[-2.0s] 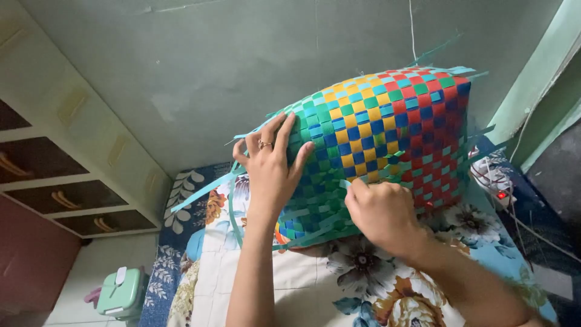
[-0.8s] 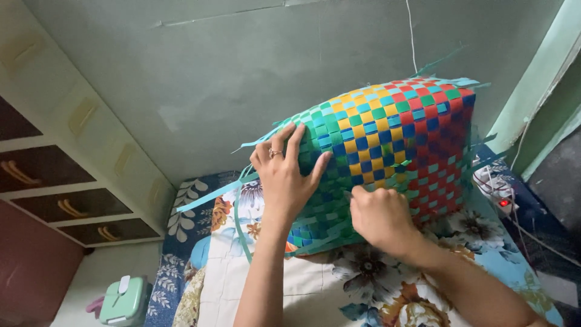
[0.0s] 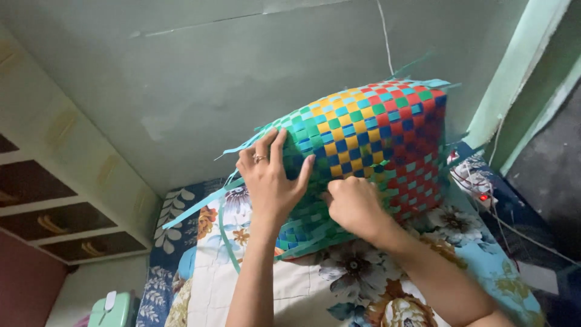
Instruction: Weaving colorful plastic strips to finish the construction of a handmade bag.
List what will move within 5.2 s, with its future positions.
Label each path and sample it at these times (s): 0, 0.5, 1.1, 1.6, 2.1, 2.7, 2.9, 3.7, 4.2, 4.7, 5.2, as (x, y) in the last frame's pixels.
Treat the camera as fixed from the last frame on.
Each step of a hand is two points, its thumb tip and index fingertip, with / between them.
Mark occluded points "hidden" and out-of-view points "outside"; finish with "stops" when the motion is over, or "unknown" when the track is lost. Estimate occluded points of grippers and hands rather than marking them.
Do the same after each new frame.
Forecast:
long teal plastic strip: (323, 196) (327, 193) (312, 200) (312, 196) (306, 202) (296, 210) (293, 208) (309, 219) (323, 203) (319, 199) (313, 206)
left hand: (312, 157)/(286, 132) (311, 157)/(285, 130) (308, 159)/(280, 127) (316, 190)/(292, 195) (302, 207)/(295, 205) (290, 221)/(273, 227) (280, 220)/(266, 231) (302, 179)/(279, 158) (299, 167)/(281, 137) (302, 171)/(281, 137) (303, 172)/(281, 137)
right hand: (333, 198)/(339, 204) (330, 192)/(334, 195) (324, 198)/(335, 193) (319, 196)/(337, 193) (323, 199)/(339, 194) (319, 197)/(341, 190) (325, 197)/(339, 187) (324, 214)/(335, 219) (329, 205)/(337, 214) (326, 207)/(332, 217) (324, 209)/(330, 215)

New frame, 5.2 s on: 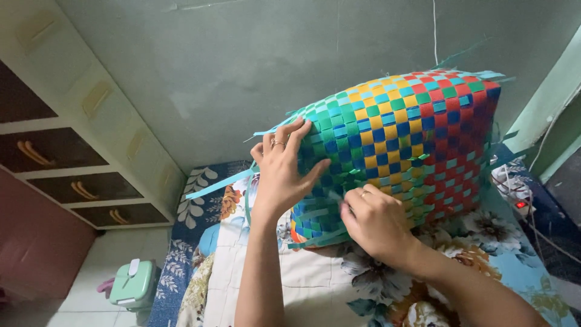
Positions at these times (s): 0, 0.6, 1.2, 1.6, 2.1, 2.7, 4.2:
multicolored woven plastic bag: (392, 153) (380, 157) (380, 164) stops
long teal plastic strip: (336, 197) (336, 195) (332, 199) (337, 196) (335, 197) (315, 198) (303, 214)
left hand: (330, 162)/(311, 124) (323, 160)/(308, 125) (317, 164)/(299, 127) (327, 176)/(307, 133) (311, 191)/(301, 194) (306, 203)/(300, 196) (313, 172)/(295, 145)
right hand: (346, 202)/(352, 209) (339, 200)/(351, 211) (340, 202)/(341, 205) (343, 197)/(344, 199) (343, 200)/(349, 199) (323, 192)/(339, 169) (307, 211)/(325, 217)

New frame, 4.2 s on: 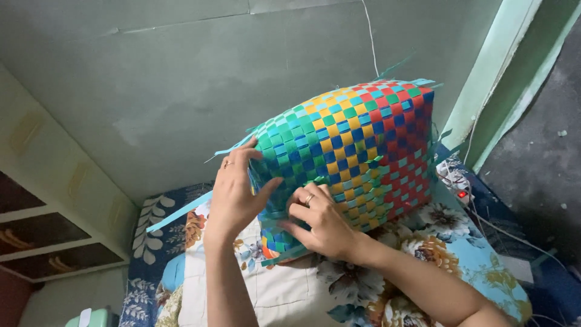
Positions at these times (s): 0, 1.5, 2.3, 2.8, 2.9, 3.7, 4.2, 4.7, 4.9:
long teal plastic strip: (276, 224) (286, 204) (292, 212) (286, 209) (285, 207) (283, 215) (281, 216) (270, 220) (280, 218)
left hand: (281, 181)/(261, 156) (280, 174)/(269, 139) (275, 175)/(270, 139) (279, 179)/(271, 142) (281, 175)/(269, 142) (279, 197)/(256, 149) (272, 213)/(260, 219) (248, 223)/(236, 215) (277, 223)/(256, 227)
right hand: (280, 221)/(298, 224) (289, 209)/(293, 214) (289, 208)/(298, 211) (294, 209)/(294, 208) (292, 206)/(290, 201) (342, 123)/(356, 97) (350, 118)/(359, 103) stops

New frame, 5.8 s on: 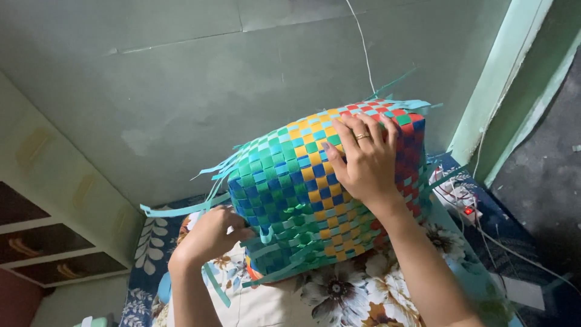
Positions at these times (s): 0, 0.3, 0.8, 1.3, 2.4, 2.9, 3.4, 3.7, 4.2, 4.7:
long teal plastic strip: (261, 236) (259, 237) (247, 231) (240, 228) (265, 228) hidden hidden hidden hidden hidden
left hand: (252, 233)/(246, 239) (246, 233)/(239, 236) (237, 232)/(231, 241) (229, 231)/(227, 230) (264, 184)/(248, 160) (267, 181)/(245, 165) (279, 221)/(244, 159) (279, 219)/(244, 159) (284, 201)/(245, 154) (263, 209)/(225, 162)
right hand: (325, 143)/(333, 122) (324, 144)/(333, 123) (326, 145)/(334, 123) (327, 144)/(336, 123) (392, 119)/(399, 107) (427, 101)/(410, 101) (426, 104)/(416, 103) (422, 105)/(418, 104) (417, 98)/(399, 106) (409, 103)/(405, 111)

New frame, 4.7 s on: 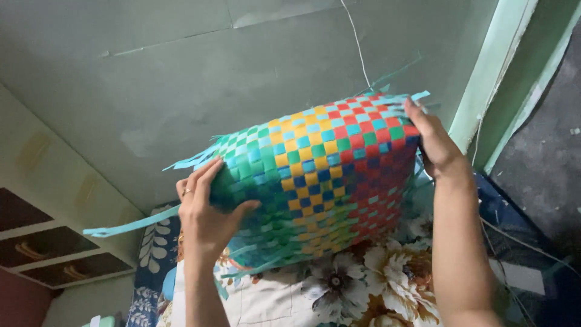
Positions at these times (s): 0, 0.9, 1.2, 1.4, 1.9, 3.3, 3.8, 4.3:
multicolored woven plastic bag: (314, 180) (321, 202) (315, 192) (316, 187) (317, 186) (326, 189) (315, 189) (309, 189)
long teal plastic strip: hidden hidden hidden hidden hidden (503, 125) (537, 155) outside
left hand: (260, 205)/(220, 160) (319, 249)/(287, 182) (306, 225)/(268, 166) (305, 217)/(267, 160) (307, 219)/(270, 163) (315, 208)/(278, 153) (302, 195)/(265, 145) (294, 186)/(257, 140)
right hand: (399, 94)/(398, 102) (442, 127)/(435, 125) (405, 143)/(394, 132) (399, 133)/(390, 133) (412, 128)/(396, 141) (570, 114)/(572, 119) unknown

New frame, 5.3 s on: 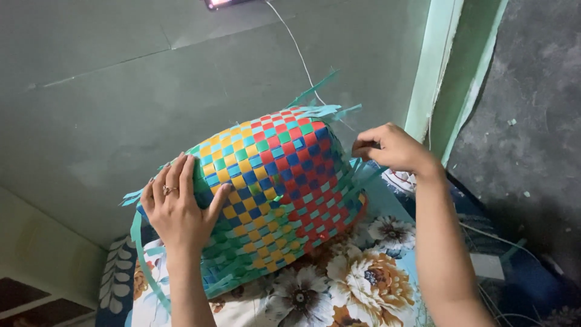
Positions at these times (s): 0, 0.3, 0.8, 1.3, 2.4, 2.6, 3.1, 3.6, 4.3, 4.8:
long teal plastic strip: (360, 156) (353, 161) (347, 162) (380, 144) (346, 158) (340, 162) (338, 164) (329, 175) (317, 181) (336, 170)
left hand: (228, 183)/(193, 158) (229, 184)/(193, 158) (229, 185)/(193, 158) (217, 176)/(185, 154) (222, 182)/(189, 159) stops
right hand: (357, 153)/(347, 156) (347, 153)/(345, 159) (351, 160)/(343, 158) (393, 142)/(391, 143) (352, 159)/(345, 157) (343, 162)/(335, 160) (354, 160)/(343, 158) (340, 165)/(340, 163) (331, 180)/(334, 182) (348, 167)/(357, 178)

